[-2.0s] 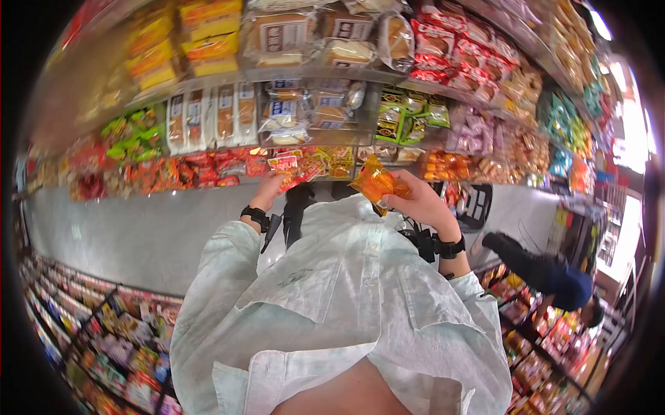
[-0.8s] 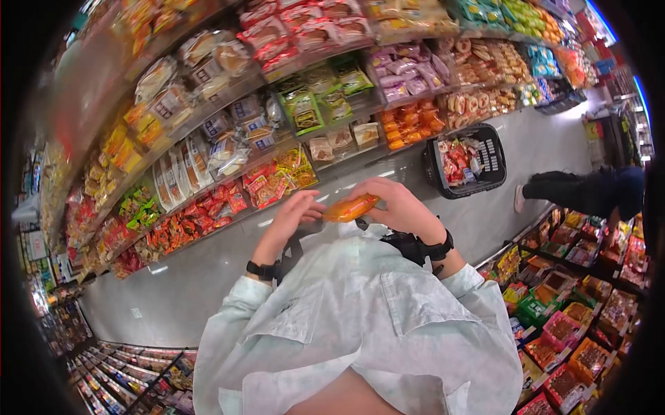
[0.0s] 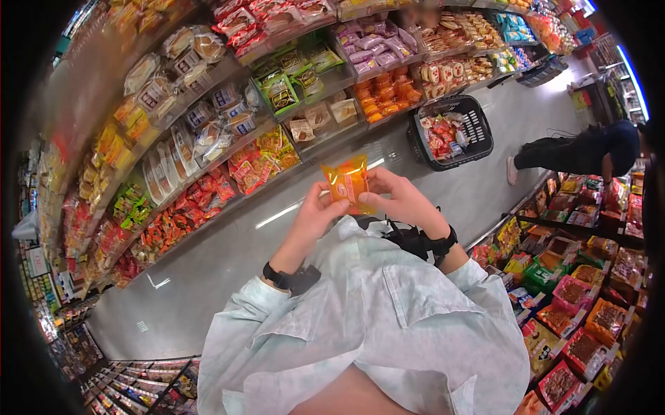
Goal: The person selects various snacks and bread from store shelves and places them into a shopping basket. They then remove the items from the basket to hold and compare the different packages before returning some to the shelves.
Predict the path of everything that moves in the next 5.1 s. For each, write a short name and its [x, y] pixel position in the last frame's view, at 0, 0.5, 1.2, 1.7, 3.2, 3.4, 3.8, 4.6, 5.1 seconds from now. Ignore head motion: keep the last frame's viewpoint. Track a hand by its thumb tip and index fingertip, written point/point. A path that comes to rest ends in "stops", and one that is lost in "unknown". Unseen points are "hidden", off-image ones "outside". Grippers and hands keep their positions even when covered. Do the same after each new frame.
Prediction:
orange snack packet: [348, 186] [348, 226] [413, 138] [381, 104] hidden hidden hidden hidden hidden
left hand: [344, 199]/[342, 185] [334, 232]/[337, 220] [408, 143]/[404, 134] [381, 110]/[379, 109] [421, 166]/[423, 171] [431, 154]/[428, 162] [438, 157]/[421, 160] [442, 170]/[424, 156] [442, 172]/[425, 158]
right hand: [365, 194]/[362, 180] [364, 227]/[357, 214] [475, 155]/[469, 144] [500, 133]/[497, 124] [513, 117]/[507, 112] [515, 115]/[511, 112] [489, 117]/[487, 118] [433, 141]/[441, 134] [417, 151]/[428, 137]

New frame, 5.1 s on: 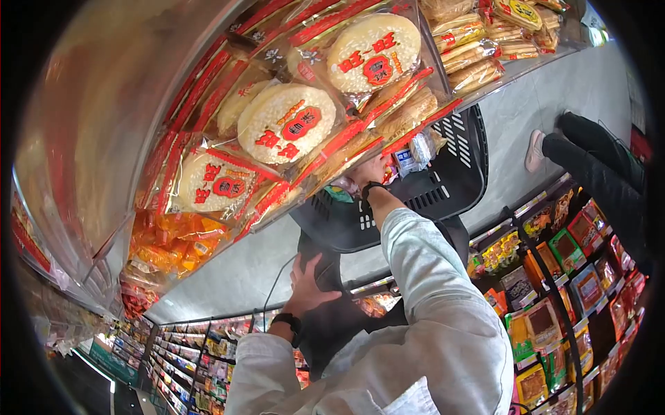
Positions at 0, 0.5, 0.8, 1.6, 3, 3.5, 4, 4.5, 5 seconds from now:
right hand: [346, 166]/[367, 136] [365, 166]/[381, 138] [354, 165]/[375, 137] [340, 176]/[354, 148] unknown

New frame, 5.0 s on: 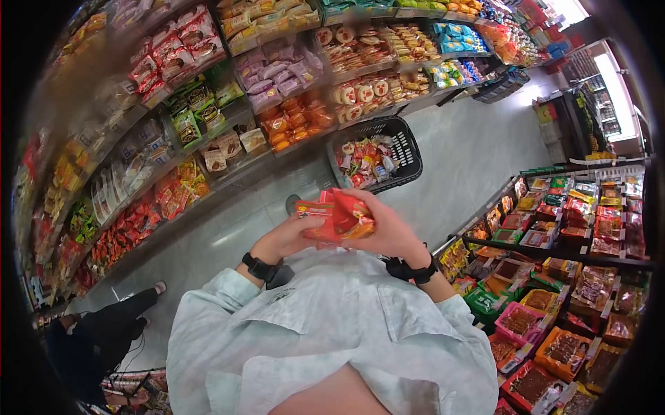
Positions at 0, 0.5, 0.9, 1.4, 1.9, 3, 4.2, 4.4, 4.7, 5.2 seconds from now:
red-edged packet with golden snack: [361, 223] [322, 301] [263, 305] [168, 285] [129, 227] [106, 225] hidden hidden [119, 239] [118, 284]
plain red snack packet: [346, 203] [303, 287] [246, 296] [157, 281] [123, 235] [105, 234] [142, 224] [138, 220] hidden hidden
red snack packet with yellow label: [316, 218] [282, 293] [235, 310] [160, 298] [134, 280] [113, 295] [104, 315] [101, 309] [97, 297] [107, 308]
small red snack packet: [330, 228] [299, 302] [250, 313] [170, 301] [141, 269] [116, 285] [107, 304] [104, 300] [101, 291] [109, 306]
left hand: [321, 219]/[335, 210] [283, 294]/[292, 280] [235, 308]/[238, 288] [156, 295]/[164, 283] [130, 277]/[136, 266] [109, 292]/[113, 282] [101, 312]/[106, 306] [99, 306]/[104, 300] [95, 295]/[99, 288] [104, 306]/[111, 302]
right hand: [346, 243]/[345, 191] [315, 322]/[296, 280] [262, 323]/[237, 292] [168, 302]/[158, 272] [128, 246]/[123, 231] [107, 240]/[104, 225] [138, 220]/[143, 223] [136, 221]/[139, 220] [114, 235]/[117, 236] [117, 286]/[118, 279]

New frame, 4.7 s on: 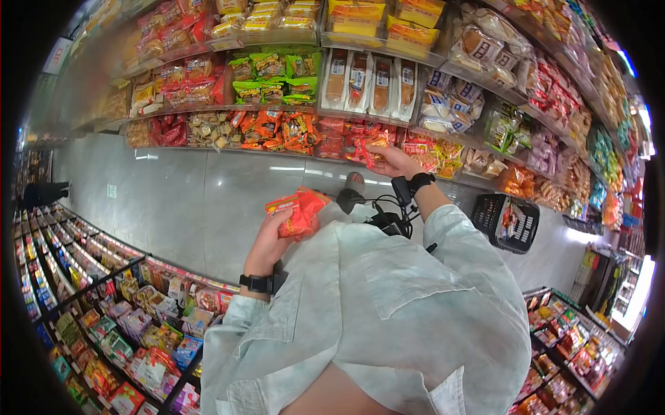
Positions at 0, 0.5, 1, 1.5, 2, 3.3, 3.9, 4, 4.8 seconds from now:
red-edged packet with golden snack: [372, 157] [362, 220] [386, 249] [426, 278] [448, 243] hidden hidden hidden hidden
red snack packet with yellow label: [285, 212] [295, 236] [320, 268] [360, 300] [384, 242] [449, 191] [471, 176] [469, 171] [462, 191]
small red snack packet: [308, 209] [314, 239] [336, 276] [371, 306] [393, 254] [445, 210] [408, 184] [400, 172] [379, 146]
left hand: [288, 209]/[296, 198] [297, 233]/[313, 233] [324, 266]/[339, 265] [364, 299]/[373, 295] [388, 238]/[396, 242] [449, 193]/[449, 192] [407, 170]/[407, 167] [398, 159]/[399, 157] [379, 140]/[380, 145]
right hand: [370, 147]/[365, 148] [362, 223]/[361, 212] [382, 258]/[388, 246] [429, 283]/[429, 274] [450, 251]/[450, 245] [462, 208]/[452, 183] [475, 181]/[468, 169] [474, 175]/[468, 163] [464, 191]/[462, 189]

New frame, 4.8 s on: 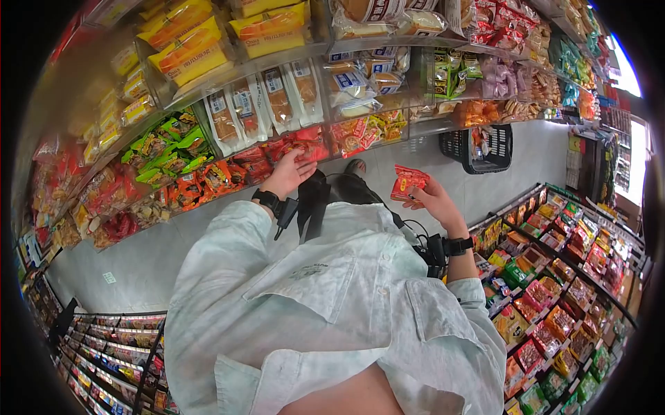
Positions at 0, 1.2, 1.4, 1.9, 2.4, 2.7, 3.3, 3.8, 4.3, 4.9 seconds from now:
red snack packet with yellow label: [408, 184] [377, 211] [339, 190] [306, 163] hidden hidden hidden hidden hidden hidden
left hand: [301, 149]/[305, 152] [379, 213]/[376, 200] [336, 187]/[335, 181] [303, 164]/[300, 160] [307, 164]/[293, 152] [315, 158]/[295, 135] [313, 148]/[302, 143] [300, 145]/[292, 135] [315, 152]/[308, 139] [315, 159]/[310, 154]
right hand: [411, 187]/[409, 179] [393, 217]/[377, 192] [397, 191]/[389, 166] [439, 191]/[439, 178] [448, 212]/[449, 201] [453, 208]/[453, 197] [453, 208]/[453, 199] [443, 207]/[444, 196] [449, 219]/[450, 209] [463, 223]/[463, 215]

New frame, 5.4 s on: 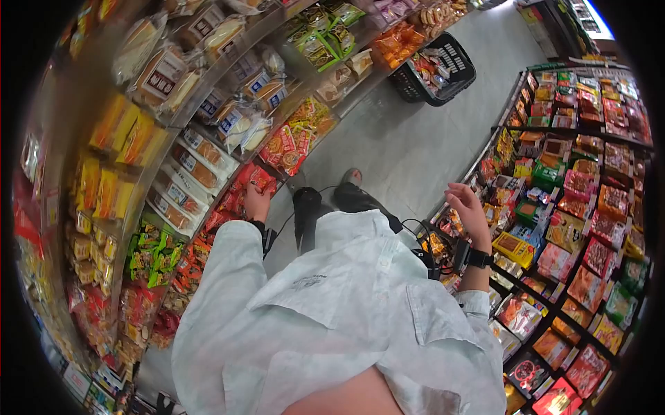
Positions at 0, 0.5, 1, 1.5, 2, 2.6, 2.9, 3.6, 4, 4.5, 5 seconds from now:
left hand: [267, 191]/[257, 188] [265, 206]/[264, 208] [338, 176]/[337, 176] [375, 143]/[376, 144] [426, 92]/[422, 94] [452, 103]/[449, 106] [442, 91]/[440, 95] [452, 97]/[425, 83] stops
right hand: [450, 196]/[450, 186] [470, 201]/[469, 190] [529, 194]/[526, 186] [535, 205]/[533, 202] [507, 201]/[506, 201] [520, 120]/[519, 122] [526, 90]/[523, 91] [439, 62]/[437, 65] [414, 66]/[417, 54] [416, 63]/[417, 58] [412, 77]/[412, 70]

